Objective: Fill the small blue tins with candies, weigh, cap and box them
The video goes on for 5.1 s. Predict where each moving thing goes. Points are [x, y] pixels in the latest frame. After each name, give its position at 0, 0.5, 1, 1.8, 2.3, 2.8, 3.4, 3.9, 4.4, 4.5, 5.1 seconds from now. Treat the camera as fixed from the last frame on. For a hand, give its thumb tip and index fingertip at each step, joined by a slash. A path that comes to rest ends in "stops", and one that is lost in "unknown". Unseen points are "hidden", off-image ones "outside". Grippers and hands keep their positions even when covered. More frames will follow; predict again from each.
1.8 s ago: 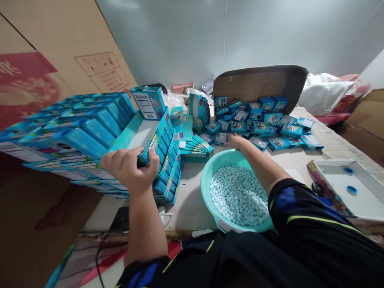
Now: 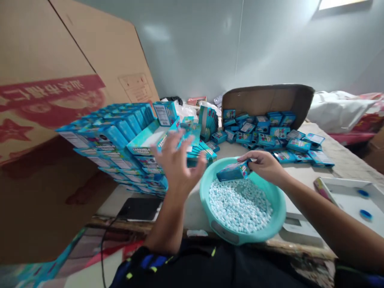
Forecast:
small blue candy tin: [233, 171] [229, 183] [226, 172] [223, 169] [227, 170] [225, 170] [228, 172] [227, 170] [222, 173] [222, 174] [225, 171]
left hand: [203, 156]/[196, 142] [236, 188]/[231, 179] [228, 179]/[225, 170] [228, 175]/[222, 167] [231, 176]/[225, 166] [229, 176]/[221, 165] [231, 182]/[224, 169] [232, 178]/[223, 166] [228, 173]/[220, 169] [228, 172]/[219, 169] [231, 177]/[222, 169]
right hand: [247, 165]/[239, 162] [245, 180]/[233, 173] [244, 200]/[245, 189] [247, 197]/[244, 197] [246, 188]/[244, 188] [227, 198]/[230, 182] [227, 226]/[224, 212] [236, 205]/[234, 194] [217, 194]/[211, 184] [219, 200]/[214, 189] [250, 228]/[241, 197]

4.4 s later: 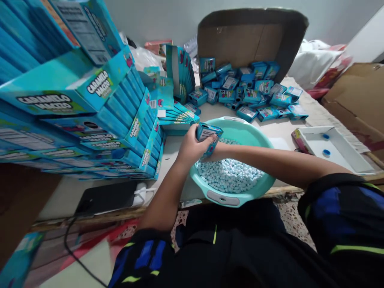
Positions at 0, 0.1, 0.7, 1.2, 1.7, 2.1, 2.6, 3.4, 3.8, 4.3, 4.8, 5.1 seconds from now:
small blue candy tin: [208, 138] [208, 138] [212, 134] [206, 129] [207, 131] [210, 135] [209, 140] [202, 120] [201, 125] [208, 137] [214, 147] [211, 145]
handful of pale blue candies: hidden hidden hidden hidden hidden hidden hidden [221, 136] [227, 121] [220, 121] [212, 122] [211, 122]
left hand: [215, 137]/[204, 134] [215, 135]/[203, 134] [219, 141]/[206, 133] [213, 134]/[201, 129] [214, 135]/[203, 130] [218, 143]/[206, 131] [216, 146]/[206, 125] [207, 118]/[201, 103] [205, 123]/[204, 117] unknown
right hand: [202, 164]/[194, 154] [206, 169]/[199, 158] [240, 187]/[228, 160] [208, 159]/[209, 144] [204, 175]/[201, 152] [208, 183]/[197, 163] [214, 178]/[199, 171] [217, 142]/[219, 143] [221, 128]/[222, 127] unknown

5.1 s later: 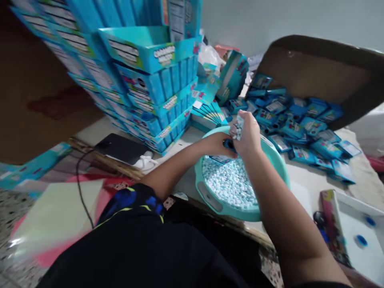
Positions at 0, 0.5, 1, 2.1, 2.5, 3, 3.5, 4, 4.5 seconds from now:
right hand: [241, 106]/[241, 116] [252, 98]/[243, 113] [254, 98]/[244, 113] [255, 97]/[245, 112] [256, 95]/[243, 112] [248, 95]/[239, 113] stops

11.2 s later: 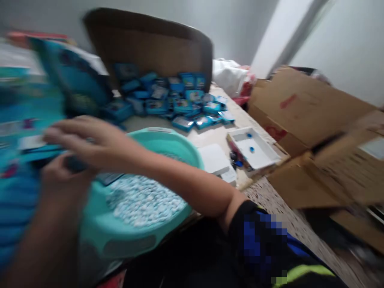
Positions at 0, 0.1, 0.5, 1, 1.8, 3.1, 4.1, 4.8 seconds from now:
handful of pale blue candies: hidden hidden [112, 146] [85, 163] hidden hidden hidden hidden

